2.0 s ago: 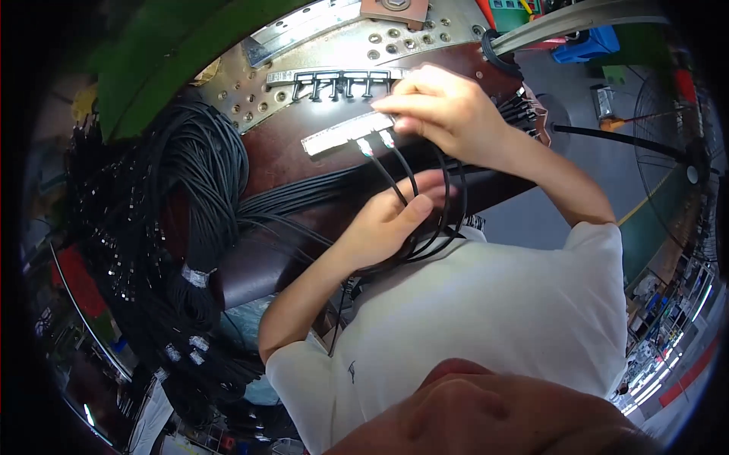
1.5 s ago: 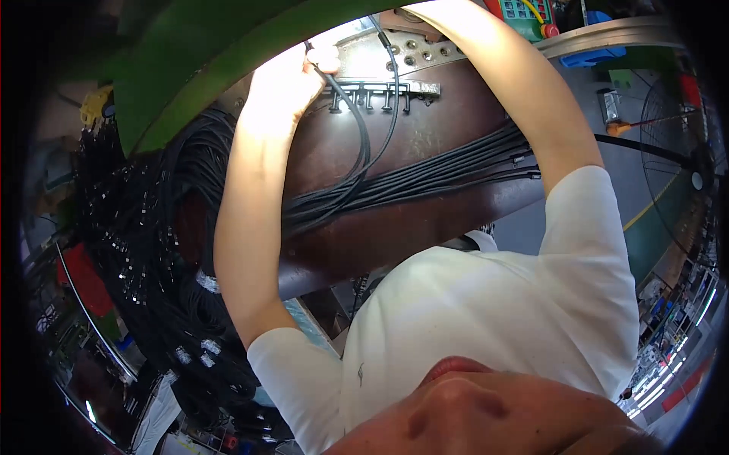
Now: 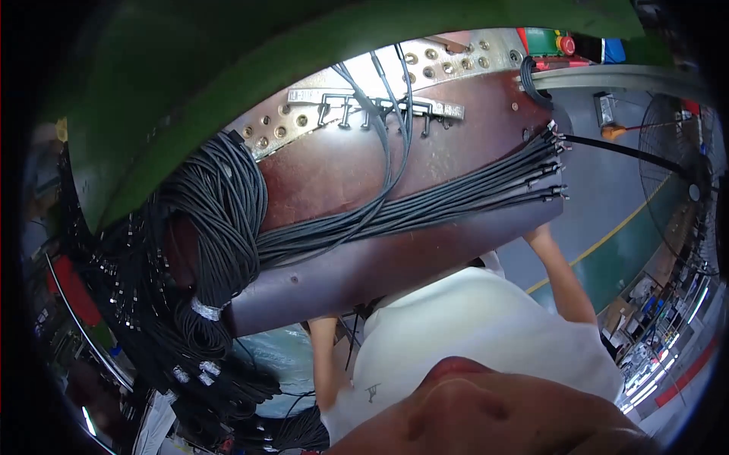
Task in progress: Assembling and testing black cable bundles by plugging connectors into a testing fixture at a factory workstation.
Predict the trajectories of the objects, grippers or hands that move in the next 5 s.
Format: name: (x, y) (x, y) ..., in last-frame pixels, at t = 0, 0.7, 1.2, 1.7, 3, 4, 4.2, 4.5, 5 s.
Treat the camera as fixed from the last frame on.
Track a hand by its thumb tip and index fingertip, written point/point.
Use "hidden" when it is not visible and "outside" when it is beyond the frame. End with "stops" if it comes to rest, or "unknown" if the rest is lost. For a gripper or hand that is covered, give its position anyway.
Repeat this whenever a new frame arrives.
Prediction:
slotted metal fixture bar: (376, 102) (376, 102) (376, 102) (433, 79) (474, 131) (449, 189) (442, 184) (443, 182) (448, 176)
black plastic sprue: (374, 111) (374, 111) (374, 111) (453, 75) hidden hidden hidden hidden hidden
small bunch of black cables: hidden hidden hidden hidden (445, 220) (431, 242) (417, 244) (413, 249) (427, 250)
left hand: (337, 294)/(326, 282) (332, 272)/(324, 259) (463, 287)/(475, 237) (310, 213)/(309, 189) (454, 222)/(460, 210) (432, 239)/(446, 239) (416, 239)/(431, 236) (404, 248)/(427, 244) (416, 261)/(445, 259)
right hand: (515, 210)/(519, 195) (509, 204)/(509, 189) (440, 140)/(444, 92) (466, 76)/(459, 64) (463, 203)/(427, 203) (447, 176)/(449, 165) (437, 180)/(434, 174) (424, 188)/(424, 181) (450, 174)/(440, 172)

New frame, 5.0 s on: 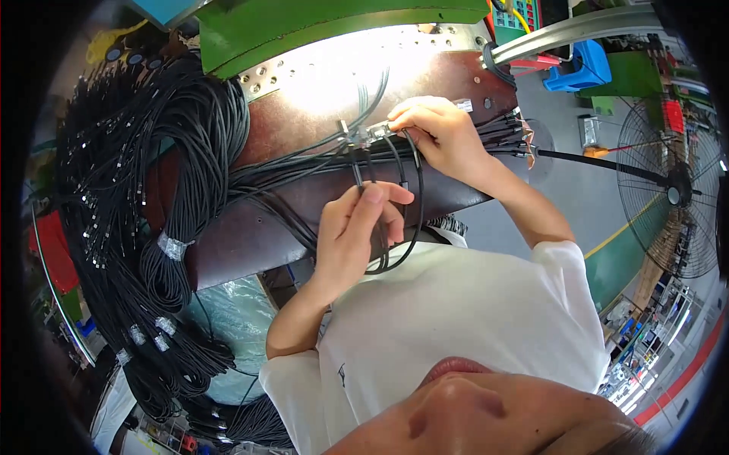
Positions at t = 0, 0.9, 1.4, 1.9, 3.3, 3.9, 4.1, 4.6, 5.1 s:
slotted metal fixture bar: (407, 124) (411, 119) (417, 118) (416, 118) (407, 121) (407, 121) (397, 130) (355, 7) hidden
black plastic sprue: hidden hidden hidden hidden hidden (368, 71) (370, 57) stops
small bunch of black cables: (371, 100) (371, 100) (371, 100) (371, 100) (364, 65) (165, 175) hidden hidden hidden
small bunch of black cables: (385, 193) (386, 185) (407, 181) (417, 187) (419, 186) (419, 186) (411, 197) (341, 75) (345, 81)
left hand: (369, 185)/(400, 196) (347, 156)/(388, 156) (412, 156)/(432, 188) (370, 142)/(378, 128) (351, 9)/(379, 20) (104, 184)/(135, 165) (272, 158)/(302, 177) (318, 9)/(338, 20) (285, 13)/(288, 4)
right hand: (412, 131)/(401, 126) (429, 120)/(426, 113) (425, 127)/(427, 111) (454, 125)/(447, 118) (367, 1)/outside (386, 67)/(380, 39) (400, 132)/(395, 110) (339, 18)/(336, 8) (350, 15)/(346, 2)

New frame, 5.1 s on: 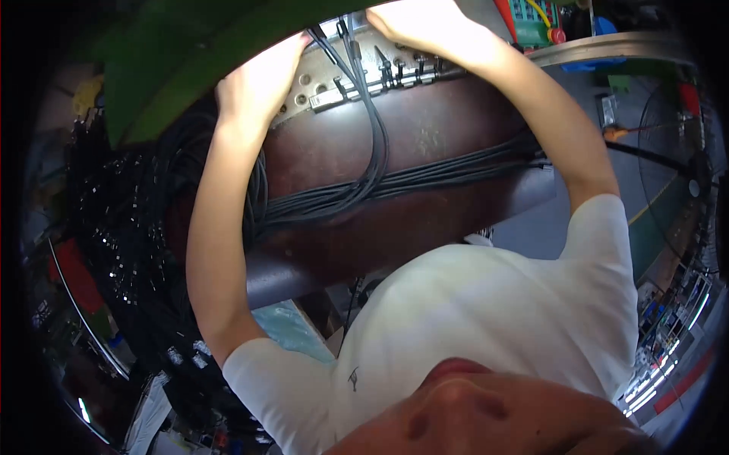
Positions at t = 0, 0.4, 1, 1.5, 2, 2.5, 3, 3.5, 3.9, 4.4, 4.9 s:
black plastic sprue: (388, 74) (388, 74) (388, 74) (388, 74) (388, 74) (388, 74) (388, 74) (388, 74) (481, 93) hidden hidden
small bunch of black cables: (367, 102) (380, 112) stops
left hand: (289, 28)/(290, 16) (305, 33)/(310, 16) (301, 36)/(286, 24) (314, 35)/(283, 24) (295, 183)/(291, 148) (325, 267)/(317, 257) (326, 256)/(317, 244) (461, 247)/(470, 192) (317, 201)/(306, 169) (348, 186)/(339, 175) (494, 167)/(482, 147)
right hand: (362, 23)/(356, 6) (388, 27)/(381, 8) (393, 18)/(388, 0) (393, 17)/outside (518, 75)/(505, 55) (505, 197)/(505, 188) (504, 191)/(503, 180) (465, 94)/(463, 61) (513, 105)/(514, 99) (547, 176)/(549, 161) (531, 165)/(531, 155)

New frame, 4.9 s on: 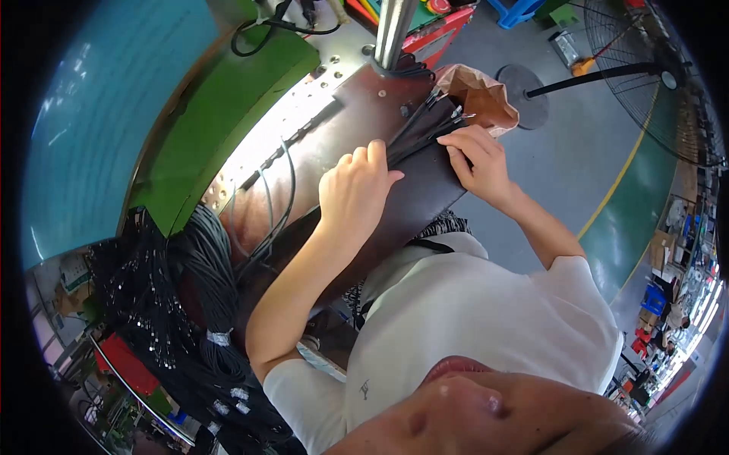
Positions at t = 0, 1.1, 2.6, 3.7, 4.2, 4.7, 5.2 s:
slotted metal fixture bar: (285, 143) (285, 143) (335, 174) (327, 180) (335, 170) (333, 171) (320, 180)
small bunch of black cables: (396, 150) (344, 213) (325, 247) (323, 249) (331, 248) (337, 234) (339, 236)
left hand: (406, 169)/(385, 157) (369, 201)/(378, 197) (315, 233)/(344, 225) (303, 228)/(331, 223) (272, 229)/(300, 193) (307, 204)/(331, 196) (346, 205)/(348, 218)
right hand: (452, 147)/(445, 138) (335, 168)/(321, 186) (339, 193)/(319, 193) (340, 179)/(328, 173) (362, 160)/(343, 162) (364, 159)/(338, 165) (358, 178)/(344, 172)

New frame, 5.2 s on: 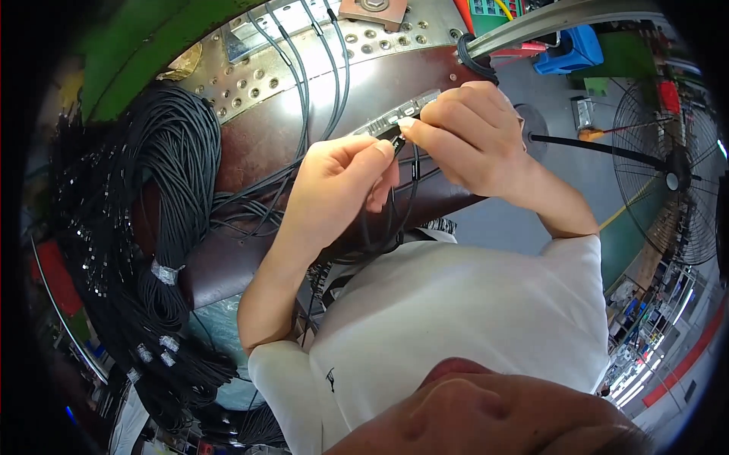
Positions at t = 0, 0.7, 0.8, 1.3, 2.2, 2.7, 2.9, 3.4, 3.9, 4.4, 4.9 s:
slotted metal fixture bar: (385, 123) (377, 127) (377, 126) (374, 129) (366, 129) (366, 129) (366, 129) (374, 140) (294, 10) hidden hidden
slotted metal fixture bar: (285, 19) (285, 19) (285, 19) (285, 19) (285, 19) (292, 12) (289, 25) (331, 79) stops
black plastic sprue: hidden hidden hidden hidden hidden hidden (285, 29) (336, 85) stops
small bunch of black cables: (321, 82) (321, 82) (321, 82) (321, 82) (314, 77) (306, 81) (285, 116) hidden hidden hidden hidden
small bunch of black cables: (396, 188) (407, 179) (405, 179) (400, 184) (399, 180) (399, 180) (399, 180) (402, 202) (297, 96) (329, 90) (332, 95)
left hand: (396, 161)/(387, 176) (394, 186)/(392, 184) (376, 188)/(379, 185) (247, 46)/(266, 42) (297, 23)/(339, 25) (307, 47)/(335, 57) (281, 100)/(278, 137) (273, 179)/(302, 194) (269, 12)/(288, 18) (258, 33)/(264, 14) (266, 35)/(248, 22)
right hand: (424, 140)/(421, 127) (422, 111)/(427, 107) (422, 110)/(426, 105) (426, 114)/(430, 111) (398, 57)/(384, 45) (347, 16)/(336, 7) (318, 41)/(307, 28) (387, 147)/(373, 126) (320, 11)/outside (303, 31)/(301, 14) (317, 19)/(320, 8)

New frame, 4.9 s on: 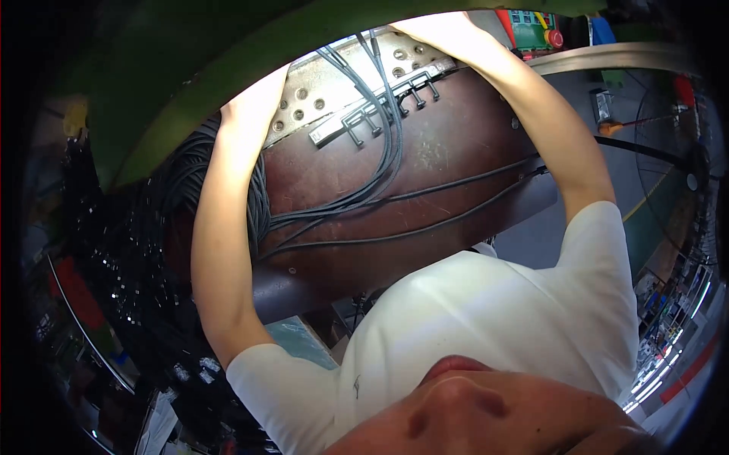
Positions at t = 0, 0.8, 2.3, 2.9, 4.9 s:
large tied black cable bundle: hidden hidden (333, 418) (307, 391) hidden
left hand: (300, 48)/(277, 34) (325, 286)/(319, 282) (267, 422)/(263, 415) (261, 431)/(266, 438) unknown
right hand: (367, 35)/(360, 19) (509, 198)/(513, 181) (506, 72)/(504, 64) (499, 96)/(495, 69) unknown

